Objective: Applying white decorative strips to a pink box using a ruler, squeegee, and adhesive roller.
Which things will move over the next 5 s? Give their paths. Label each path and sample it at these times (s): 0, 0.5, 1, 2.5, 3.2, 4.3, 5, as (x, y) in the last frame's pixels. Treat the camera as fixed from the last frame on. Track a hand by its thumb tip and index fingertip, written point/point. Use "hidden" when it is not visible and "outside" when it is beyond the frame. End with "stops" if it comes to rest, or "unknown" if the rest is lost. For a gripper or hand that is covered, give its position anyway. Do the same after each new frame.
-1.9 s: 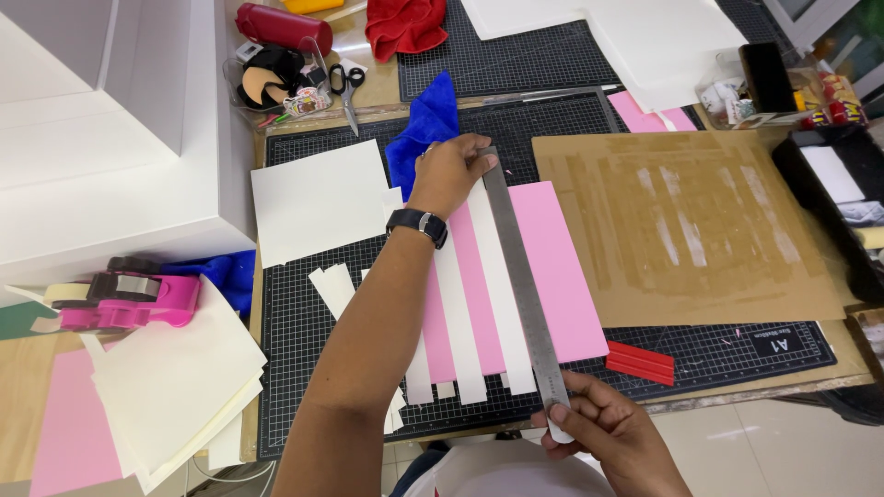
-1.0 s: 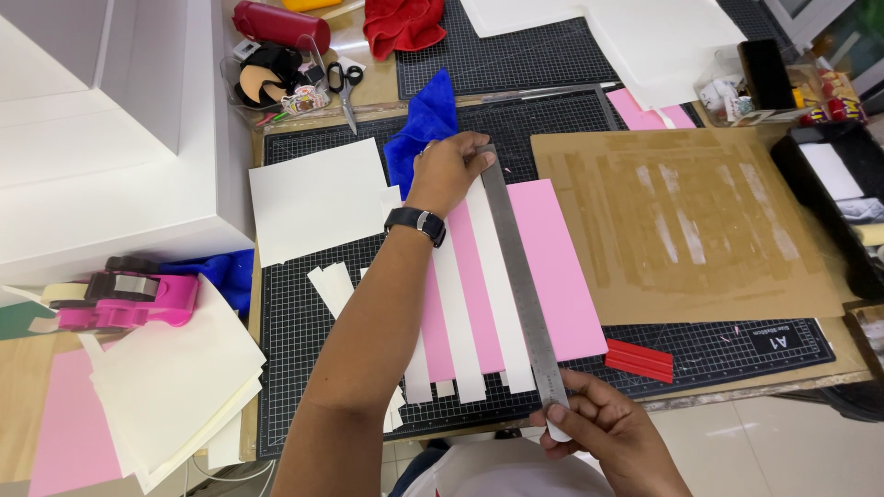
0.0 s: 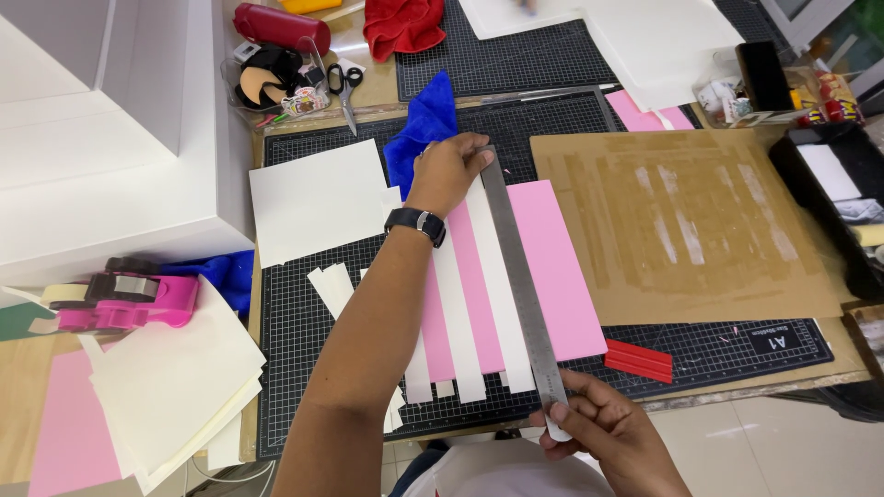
steel ruler: (524, 291) (523, 290) (518, 273) stops
white paper strip: hidden hidden hidden (376, 322) (375, 323) (339, 472) (709, 345)
left hand: (488, 153)/(487, 141) (486, 144)/(481, 130) (388, 117)/(390, 105) (379, 373)/(365, 372) (372, 376)/(359, 365) outside (708, 331)/(701, 339)
right hand: (557, 409)/(543, 376) (560, 405)/(545, 376) (634, 402)/(602, 378) (694, 439)/(664, 410) (680, 451)/(652, 417) outside (711, 391)/(704, 400)

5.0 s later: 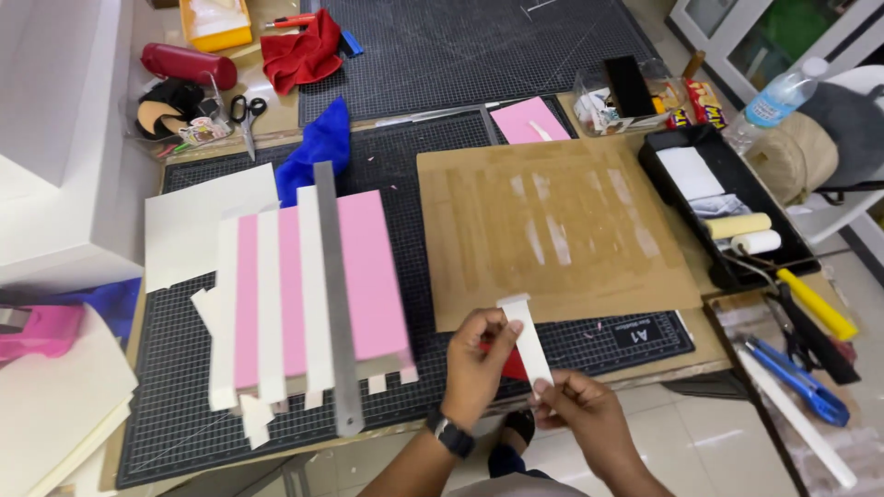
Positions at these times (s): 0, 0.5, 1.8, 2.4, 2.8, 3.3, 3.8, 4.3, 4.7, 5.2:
white paper strip: (526, 338) (618, 146) (486, 222) (491, 224) (492, 227) (498, 226) (503, 226) (501, 225) (502, 227) (492, 232)
yellow-handled adhesive roller: (790, 280) (790, 280) (790, 280) (790, 280) (777, 269) (796, 263) (744, 204) (736, 205) (742, 189) (637, 217)
left hand: (515, 324)/(509, 331) (520, 284)/(517, 263) (469, 307)/(491, 267) (473, 309)/(500, 264) (484, 312)/(499, 275) (494, 307)/(506, 280) (500, 302)/(510, 280) (497, 303)/(508, 279) (497, 306)/(511, 282) (497, 317)/(506, 288)
right hand: (540, 384)/(537, 395) (652, 230)/(646, 228) (497, 280)/(505, 283) (587, 299)/(584, 296) (783, 279)/(811, 269) (823, 271)/(812, 264) (752, 207)/(754, 203) (744, 200)/(745, 203) (753, 185)/(751, 185) (663, 234)/(659, 216)

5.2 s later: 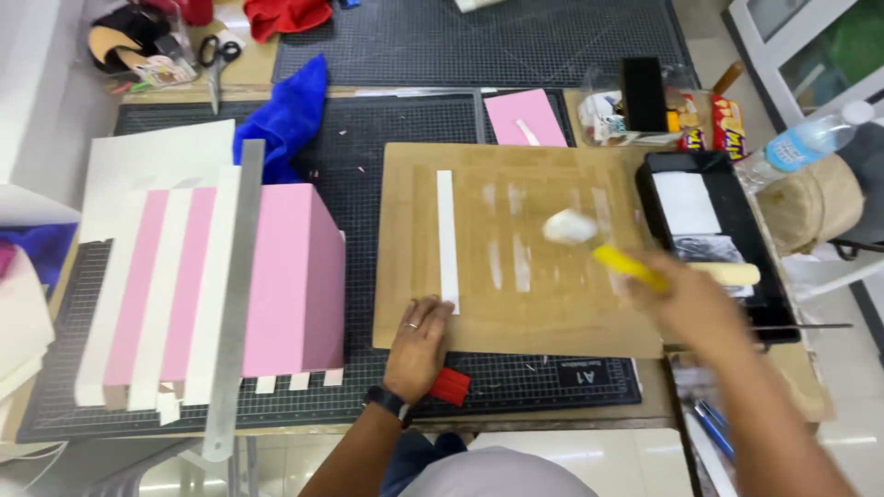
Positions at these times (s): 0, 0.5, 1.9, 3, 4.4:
yellow-handled adhesive roller: (608, 255) (450, 304) (433, 212) (434, 243) (439, 206)
right hand: (628, 283)/(631, 259) (469, 323)/(468, 305) (449, 227)/(454, 220) (446, 262)/(454, 252) (450, 221)/(458, 210)

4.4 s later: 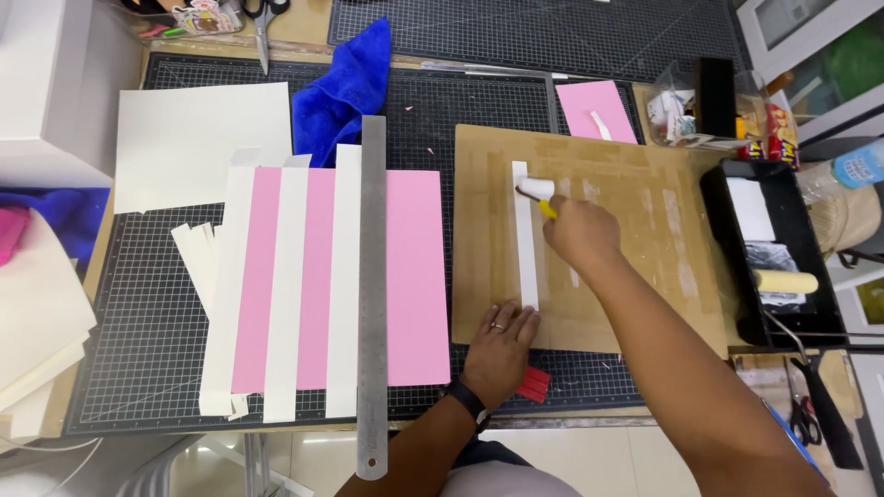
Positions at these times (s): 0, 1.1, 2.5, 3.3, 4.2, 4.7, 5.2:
white paper strip: (525, 236) (540, 234) (533, 233) (649, 273) (510, 262) (430, 237) (412, 280)
yellow-handled adhesive roller: (546, 207) (840, 346) (840, 357) (840, 357) hidden hidden hidden
left hand: (525, 343)/(536, 315) (520, 339)/(543, 309) (529, 316)/(512, 280) (663, 283)/(678, 234) (403, 230)/(324, 104) (401, 48)/outside (410, 134)/(428, 88)
right hand: (549, 222)/(551, 210) (854, 371)/(861, 357) (533, 300)/(533, 302) (644, 301)/(653, 251) (594, 320)/(589, 313) (463, 406)/(457, 416) (422, 407)/(431, 436)

